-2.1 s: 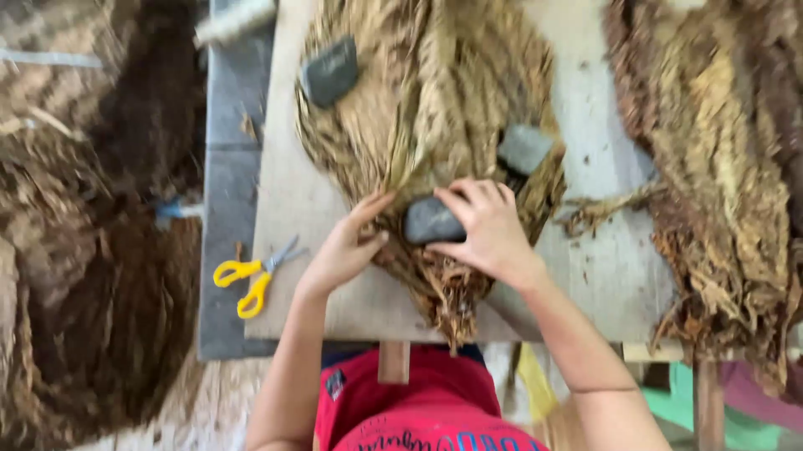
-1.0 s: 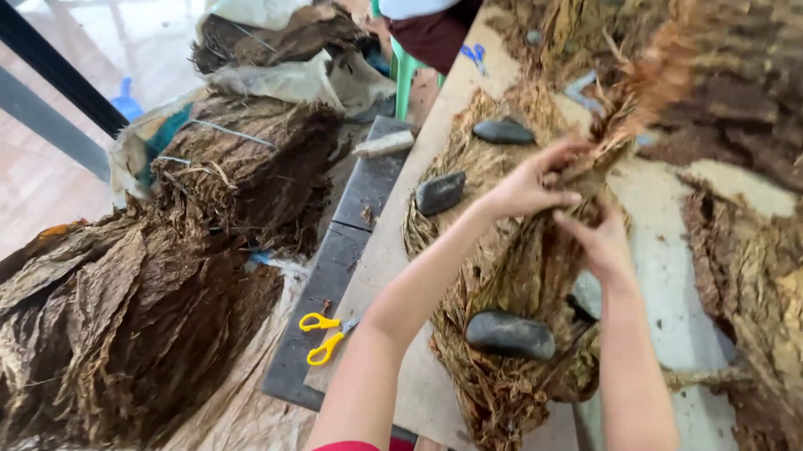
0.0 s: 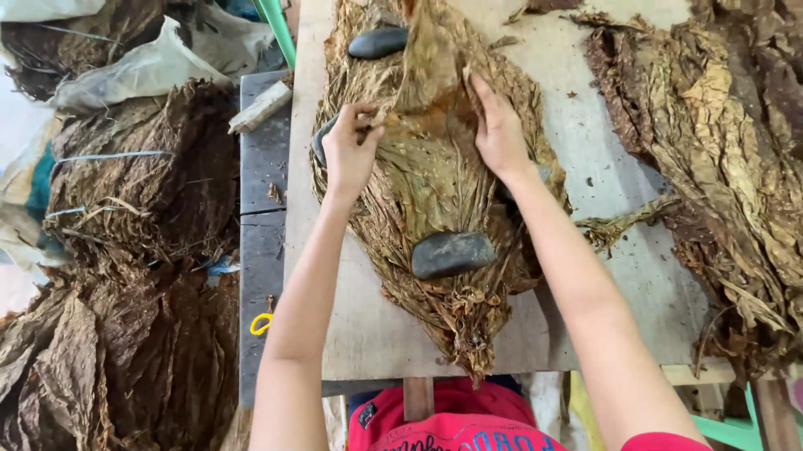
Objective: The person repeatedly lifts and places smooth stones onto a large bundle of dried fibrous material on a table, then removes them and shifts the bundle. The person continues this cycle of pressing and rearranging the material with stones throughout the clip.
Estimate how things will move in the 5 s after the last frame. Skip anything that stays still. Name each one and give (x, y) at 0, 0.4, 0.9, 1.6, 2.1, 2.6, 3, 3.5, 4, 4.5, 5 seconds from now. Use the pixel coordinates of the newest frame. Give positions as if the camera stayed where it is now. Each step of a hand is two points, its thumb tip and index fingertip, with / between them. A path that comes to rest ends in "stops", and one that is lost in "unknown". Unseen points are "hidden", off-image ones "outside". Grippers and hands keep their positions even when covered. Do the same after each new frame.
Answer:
dark flat angular stone: (325, 142) (325, 142) (325, 142) (318, 154) (407, 198) (422, 197) (405, 178) (350, 140) stops
light grey rough stone: (540, 174) (540, 174) (540, 174) (540, 174) (540, 174) (540, 174) (540, 174) (540, 174) (529, 176) (551, 218) (483, 155)
broad tan tobacco leaf: (430, 132) (432, 134) (424, 139) (416, 135) (420, 135) (421, 151) (419, 142) (439, 150) (433, 152) (437, 144) (448, 142)
left hand: (384, 131)/(375, 111) (363, 135)/(366, 124) (382, 153)/(378, 119) (330, 159)/(316, 142) (415, 201)/(408, 172) (437, 225)/(413, 177) (424, 195)/(400, 164) (423, 151)/(411, 112) (513, 204)/(530, 195) (526, 243)/(545, 199) (480, 180)/(461, 138)
right hand: (469, 103)/(472, 68) (485, 94)/(499, 60) (388, 163)/(377, 135) (369, 181)/(361, 155) (375, 135)/(371, 137) (372, 158)/(368, 158) (351, 153)/(349, 149) (418, 125)/(442, 97) (500, 113)/(514, 82) (486, 128)/(497, 70) (519, 149)/(521, 99)

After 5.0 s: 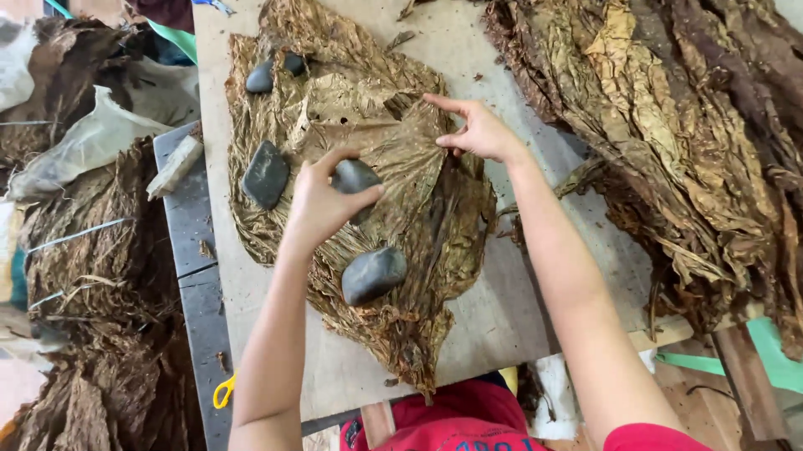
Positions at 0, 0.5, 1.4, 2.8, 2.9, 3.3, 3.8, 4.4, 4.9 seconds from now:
light grey rough stone: (356, 184) (423, 140) (420, 149) stops
smooth dark oval stone: (263, 76) (263, 76) (252, 64) (231, 72) (236, 65) (253, 66) (223, 102) (263, 65) (253, 68)
broad tan tobacco leaf: (364, 157) (351, 164) (343, 175) (322, 177) (319, 181) (318, 179) (330, 175) stops
left hand: (389, 195)/(363, 156) (447, 161)/(428, 107) (265, 80)/(238, 72) (266, 90)/(265, 71) (256, 92)/(268, 74) (264, 90)/(240, 57) (229, 117)/(206, 100) (279, 91)/(247, 69) (293, 150)/(284, 131)
right hand: (437, 146)/(425, 96) (465, 120)/(456, 85) (347, 89)/(343, 80) (295, 84)/(280, 71) (261, 128)/(253, 86) (253, 146)/(252, 104) (248, 133)/(252, 96) (251, 105)/(245, 76) outside/(468, 435)

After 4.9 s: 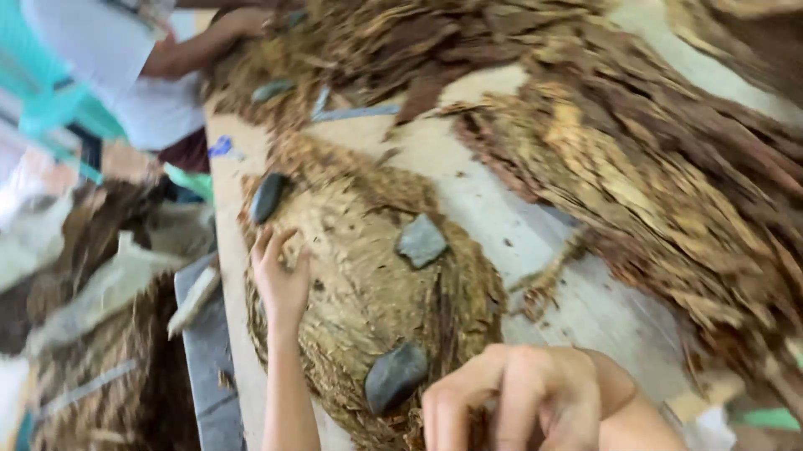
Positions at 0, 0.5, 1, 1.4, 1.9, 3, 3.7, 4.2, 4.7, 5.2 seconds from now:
long brown tobacco leaf: hidden hidden hidden (645, 145) (596, 126) (330, 247) (300, 213) (424, 250) (385, 260) (395, 260)
left hand: (305, 248)/(295, 233) (323, 256)/(324, 243) (273, 292)/(279, 296) (200, 327)/(203, 309) (181, 382)/(165, 390) (328, 268)/(334, 244) (369, 257)/(367, 254) (332, 253)/(353, 246) (353, 244)/(350, 232) (346, 245)/(345, 226)
right hand: outside outside (439, 294)/(455, 303) (631, 164)/(676, 143) (653, 138)/(655, 127) (451, 208)/(455, 185) (443, 232)/(441, 209) (393, 223)/(398, 208) (383, 242)/(389, 231) (423, 260)/(443, 210)

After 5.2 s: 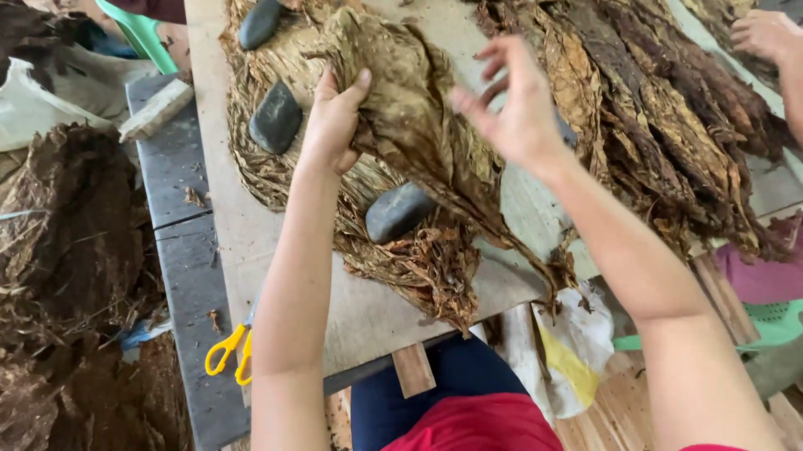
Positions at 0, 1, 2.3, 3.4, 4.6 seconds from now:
long brown tobacco leaf: (408, 113) outside (333, 94) (323, 162) (312, 1)
left hand: (370, 72)/(367, 59) outside (292, 148)/(301, 138) (310, 158)/(279, 143) (320, 49)/(277, 25)
right hand: (448, 102)/(477, 61) (396, 53)/(393, 64) (350, 82)/(347, 80) (355, 156)/(344, 162) (363, 108)/(360, 112)

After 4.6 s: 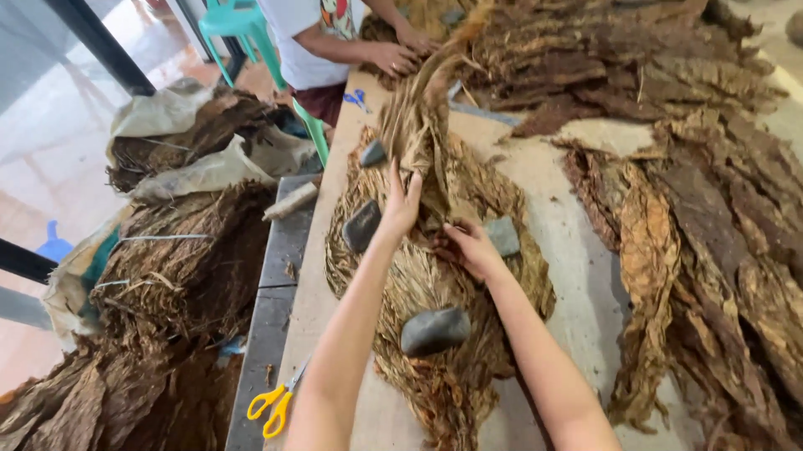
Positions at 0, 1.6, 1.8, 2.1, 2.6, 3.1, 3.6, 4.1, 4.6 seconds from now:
large dark oblong stone: (435, 332) (435, 332) (435, 332) (435, 332) (435, 332) (441, 326) (464, 250) (450, 293) (443, 337)
long brown tobacco leaf: (424, 144) (429, 176) (433, 201) (442, 243) (457, 243) (445, 233) (431, 236) (440, 241) (444, 256)
left hand: (419, 180)/(394, 158) (380, 179)/(370, 161) (395, 216)/(383, 187) (398, 265)/(401, 228) (429, 277)/(441, 250) (428, 257)/(415, 220) (444, 281)/(424, 240) (435, 327)/(424, 284) (436, 368)/(418, 311)

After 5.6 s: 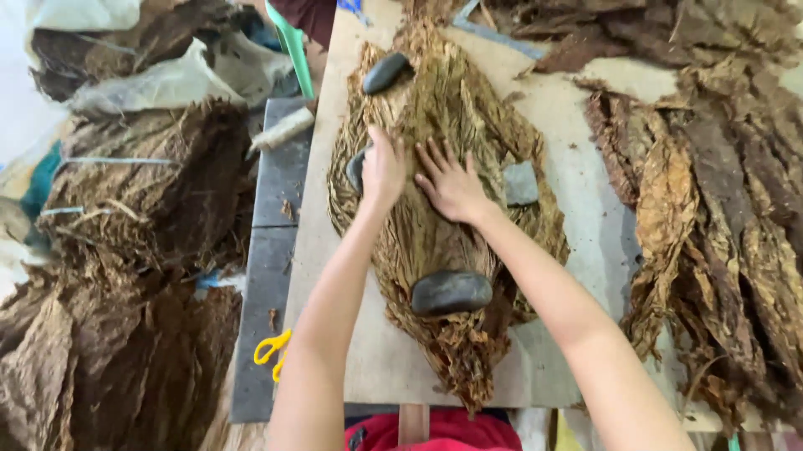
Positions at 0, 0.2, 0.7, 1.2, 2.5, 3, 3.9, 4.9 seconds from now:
light grey rough stone: (519, 183) (519, 183) (519, 183) (519, 183) (519, 183) (519, 183) (519, 183) (540, 260)
left hand: (406, 143)/(387, 137) (386, 142)/(381, 132) (391, 173)/(380, 136) (420, 178)/(424, 161) (367, 205)/(362, 156) (370, 167)/(363, 135) (455, 213)/(455, 196) (470, 267)/(538, 237)
right hand: (414, 177)/(415, 148) (406, 173)/(414, 147) (402, 175)/(413, 145) (403, 131)/(403, 110) (364, 189)/(368, 154) (426, 136)/(474, 106) (467, 144)/(456, 132) (488, 160)/(488, 167)

